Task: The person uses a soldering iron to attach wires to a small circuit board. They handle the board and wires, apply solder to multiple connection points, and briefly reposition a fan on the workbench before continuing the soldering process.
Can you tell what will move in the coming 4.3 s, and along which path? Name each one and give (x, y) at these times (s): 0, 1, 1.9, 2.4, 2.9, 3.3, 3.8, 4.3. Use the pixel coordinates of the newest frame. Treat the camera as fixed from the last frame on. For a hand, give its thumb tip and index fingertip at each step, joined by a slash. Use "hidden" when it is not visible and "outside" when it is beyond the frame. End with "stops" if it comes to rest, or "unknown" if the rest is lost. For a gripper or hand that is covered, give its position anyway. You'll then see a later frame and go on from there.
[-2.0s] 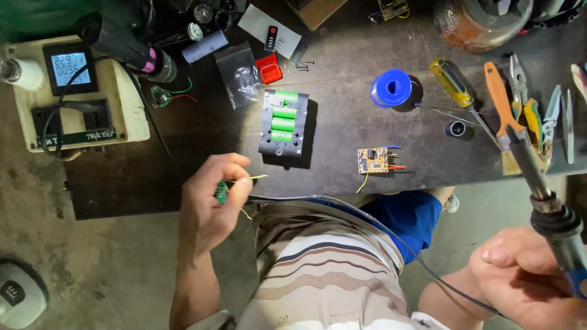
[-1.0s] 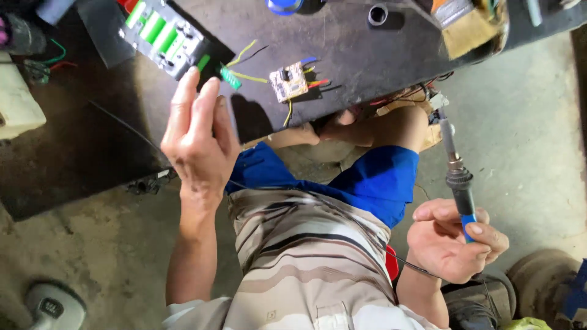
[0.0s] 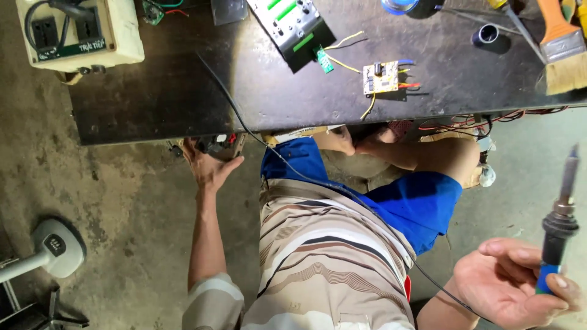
soldering iron with blue handle: (559, 225) (483, 182) (433, 191) (428, 186) (422, 183) (410, 181) (390, 179) (423, 181)
black fan on wooden base: (213, 145) (173, 214) (260, 31) (255, 33) stops
left hand: (241, 156)/(202, 130) (216, 240)/(203, 212) (302, 86)/(226, 67) (175, 38)/(163, 45) (166, 9)/(174, 29) (32, 145)/(48, 146) (192, 181)/(189, 204) (287, 92)/(214, 48)
right hand: (560, 307)/(556, 276) (513, 257)/(497, 230) (467, 261)/(455, 240) (456, 254)/(444, 233) (452, 250)/(440, 226) (440, 246)/(427, 225) (420, 240)/(409, 221) (447, 246)/(436, 227)

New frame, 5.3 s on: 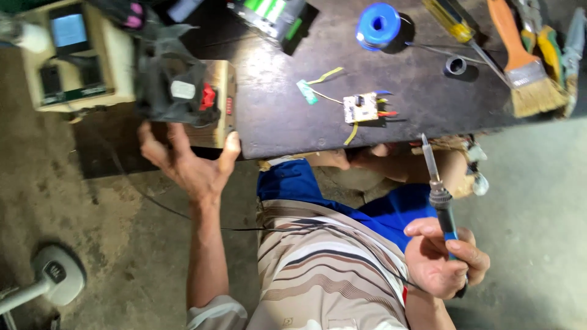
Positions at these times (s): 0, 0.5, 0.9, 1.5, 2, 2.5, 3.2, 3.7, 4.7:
soldering iron with blue handle: (440, 198) (489, 193) (484, 171) (432, 141) (475, 181) (406, 145) (411, 153) (422, 182) (425, 127)
blue solder spool: (378, 25) (378, 25) (378, 25) (378, 25) (380, 14) (325, 193) (309, 175) (332, 132) (335, 149)
yellow circuit board with colored wires: (360, 107) (360, 107) (360, 107) (360, 107) (360, 107) (360, 107) (360, 107) (369, 104) (369, 97)
left hand: (233, 135)/(173, 110) (242, 126)/(181, 101) (246, 138)/(176, 118) (362, 138)/(355, 120) (376, 26)/outside (350, 181)/(350, 183) (332, 162)/(337, 161) (343, 123)/(342, 122) (344, 129)/(344, 129)
right hand: (462, 265)/(452, 245) (507, 266)/(492, 242) (496, 242)/(485, 221) (439, 213)/(434, 192) (474, 253)/(469, 231) (368, 198)/(405, 199) (379, 202)/(400, 207) (427, 243)/(430, 222) (433, 193)/(431, 167)

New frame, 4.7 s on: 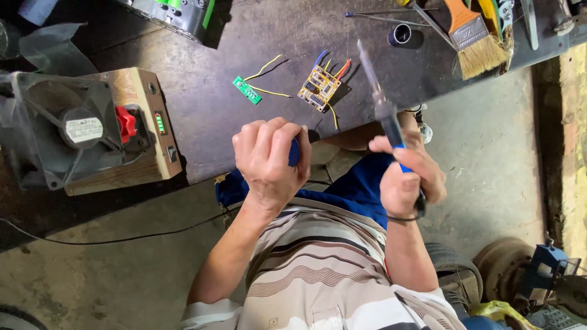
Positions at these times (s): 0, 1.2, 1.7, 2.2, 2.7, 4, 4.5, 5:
soldering iron with blue handle: (385, 111) (356, 147) stops
blue solder spool: (293, 152) (299, 146) (300, 144) stops
left hand: (299, 128)/(299, 129) (301, 122)/(305, 125) (300, 120)/(305, 125) (301, 120)/(305, 123) (301, 120)/(305, 124) (302, 119)/(305, 120) stops
right hand: (407, 183)/(397, 152) (370, 171)/(383, 170) (368, 170)/(380, 169) (366, 171)/(379, 168) (366, 171)/(378, 168) (371, 169)/(383, 167) stops

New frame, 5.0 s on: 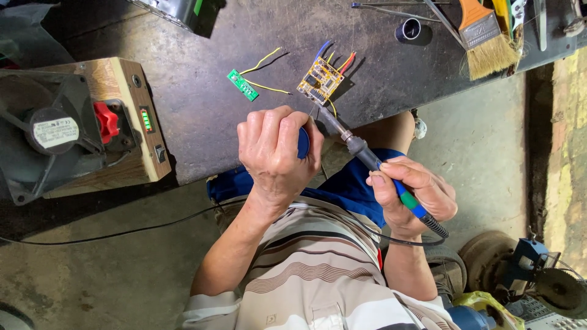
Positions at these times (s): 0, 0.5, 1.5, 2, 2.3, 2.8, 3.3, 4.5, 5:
soldering iron with blue handle: (357, 146) (357, 146) (358, 144) (360, 145) (361, 147) (359, 148) (363, 147) (357, 145) (388, 157)
blue solder spool: (303, 143) (304, 142) (307, 139) (303, 140) (297, 146) (256, 147) (305, 139) (307, 137) (268, 130)
left hand: (302, 118)/(306, 119) (303, 117)/(307, 118) (305, 114)/(309, 116) (302, 117)/(306, 119) (297, 121)/(302, 121) (263, 121)/(266, 122) (307, 114)/(310, 114) (307, 112)/(310, 113) (245, 87)/(216, 75)
right hand: (372, 170)/(383, 168) (375, 171)/(384, 168) (381, 167)/(386, 164) (384, 170)/(388, 166) (386, 173)/(391, 169) (385, 174)/(389, 170) (387, 173)/(391, 168) (380, 170)/(386, 167) (420, 189)/(418, 183)

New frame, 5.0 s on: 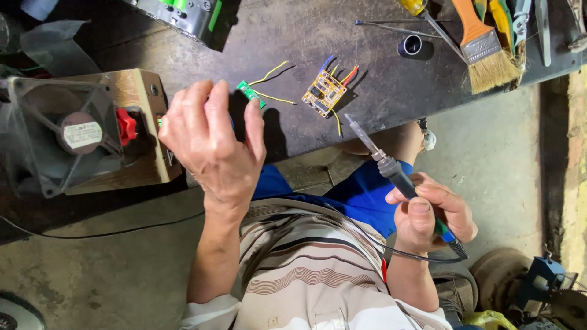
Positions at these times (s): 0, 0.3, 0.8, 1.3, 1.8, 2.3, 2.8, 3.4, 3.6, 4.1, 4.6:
soldering iron with blue handle: (389, 167) (403, 170) (402, 168) (397, 169) (442, 141) (427, 114) (428, 119) (414, 126) (415, 119) (421, 153) (393, 171)
small green circuit board with yellow wires: (250, 93) (250, 93) (250, 93) (251, 94) (339, 185) (342, 181) (337, 180) (325, 188) (317, 192) hidden hidden
blue solder spool: (273, 137) (250, 132) (209, 123) stops
left hand: (253, 97)/(227, 86) (252, 75)/(260, 71) (204, 106)/(213, 95) (264, 101)/(231, 67) (338, 188)/(314, 156) (340, 185)/(324, 147) (334, 184)/(322, 151) (356, 183)/(361, 176) (343, 176)/(349, 171) (316, 126)/(317, 126) (306, 125)/(312, 123)
right hand: (419, 199)/(418, 193) (432, 204)/(431, 198) (433, 202)/(432, 196) (427, 203)/(426, 196) (415, 196)/(435, 195) (383, 169)/(425, 168) (384, 171)/(427, 173) (370, 179)/(413, 182) (376, 171)/(415, 175) (465, 243)/(424, 195) (432, 229)/(417, 196)

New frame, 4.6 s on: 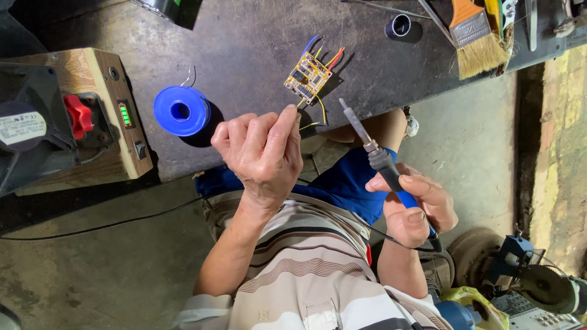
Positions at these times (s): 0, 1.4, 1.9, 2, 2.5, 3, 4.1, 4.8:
soldering iron with blue handle: (380, 159) (347, 144) stops
right hand: (419, 219)/(404, 185) (359, 170)/(371, 163) (357, 168)/(369, 161) (357, 168)/(369, 161) (357, 168)/(369, 160) (357, 168)/(369, 160) (354, 168)/(365, 161) (353, 169)/(363, 162)

